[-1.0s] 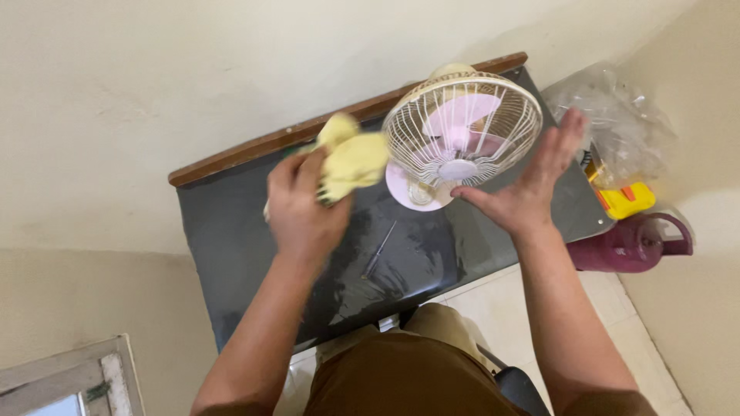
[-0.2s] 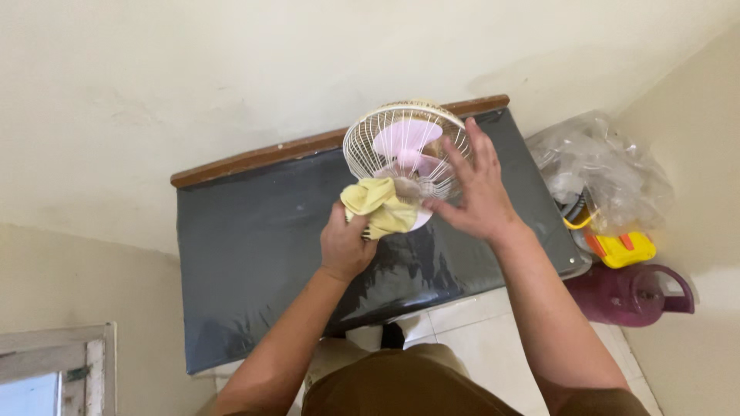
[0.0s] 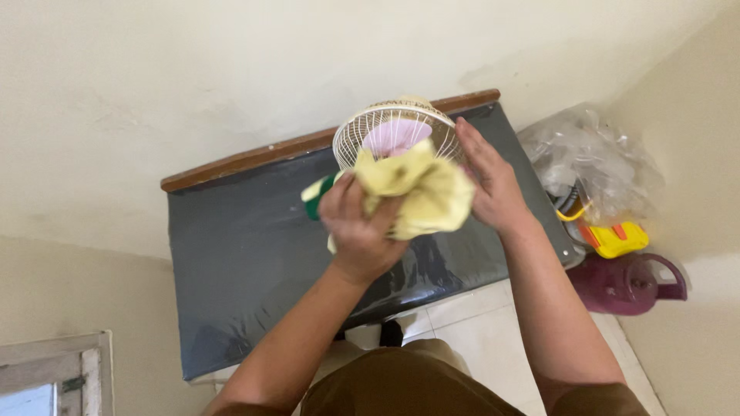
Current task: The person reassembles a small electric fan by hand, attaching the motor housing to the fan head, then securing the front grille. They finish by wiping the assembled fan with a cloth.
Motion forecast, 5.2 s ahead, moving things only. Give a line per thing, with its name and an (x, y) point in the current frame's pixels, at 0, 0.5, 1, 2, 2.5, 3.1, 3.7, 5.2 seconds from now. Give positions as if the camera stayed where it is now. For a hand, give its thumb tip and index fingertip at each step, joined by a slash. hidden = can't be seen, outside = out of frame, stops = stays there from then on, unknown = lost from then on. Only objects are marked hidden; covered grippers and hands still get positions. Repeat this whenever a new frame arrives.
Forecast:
small white fan with pink blades: (397, 141) (403, 155) (414, 162) (416, 157) (412, 159) (427, 158) (427, 165) (437, 161)
yellow cloth with green trim: (407, 193) (395, 223) (352, 229) (375, 221) (387, 215) (355, 194) (367, 205) (348, 180)
left hand: (407, 224)/(397, 195) (416, 244)/(426, 219) (365, 204)/(361, 187) (372, 211)/(364, 188) (398, 236)/(406, 211) (367, 135)/(381, 132) (387, 196)/(390, 183) (388, 212)/(381, 202)
right hand: (456, 176)/(461, 129) (454, 168)/(462, 129) (411, 214)/(490, 154) (413, 211)/(484, 156) (417, 204)/(481, 154) (440, 201)/(484, 184) (486, 183)/(484, 150) (498, 204)/(492, 171)

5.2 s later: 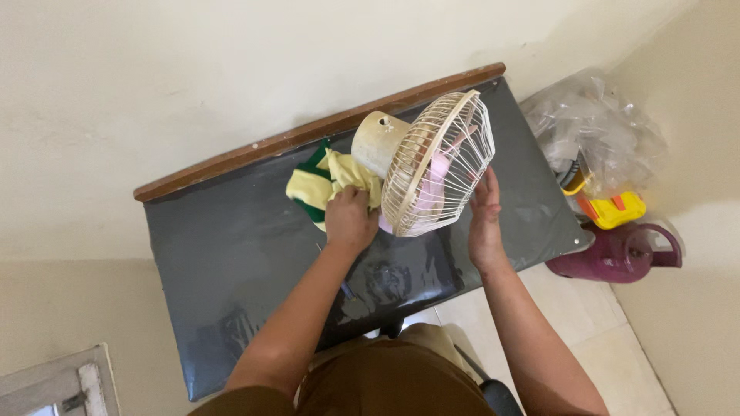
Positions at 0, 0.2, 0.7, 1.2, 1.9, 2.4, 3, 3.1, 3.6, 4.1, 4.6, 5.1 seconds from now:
small white fan with pink blades: (424, 162) (418, 163) (402, 172) (411, 172) (402, 169) (403, 168) (421, 168) (420, 166) (400, 166) (392, 164) (380, 164) (390, 174)
yellow cloth with green trim: (330, 185) (331, 199) (310, 197) (304, 194) (314, 196) (314, 196) (314, 196) (314, 196) (300, 201) (367, 270) (463, 174) (432, 172)
left hand: (376, 212)/(368, 201) (399, 211)/(379, 180) (383, 181)/(375, 169) (356, 197)/(335, 173) (406, 227)/(404, 209) (400, 230)/(400, 207) (407, 215)/(405, 193) (406, 218)/(404, 198) (356, 215)/(339, 185) (381, 282)/(382, 262) (392, 232)/(377, 215) (374, 221)/(368, 204)
right hand: (491, 207)/(485, 166) (429, 209)/(430, 187) (399, 238)/(406, 219) (409, 228)/(413, 212) (412, 234)/(409, 224) (409, 236)/(407, 223) (411, 241)/(409, 231) (410, 242)/(409, 232) (407, 259)/(404, 226) (424, 244)/(412, 222) (440, 185)/(461, 152) (408, 206)/(401, 175)

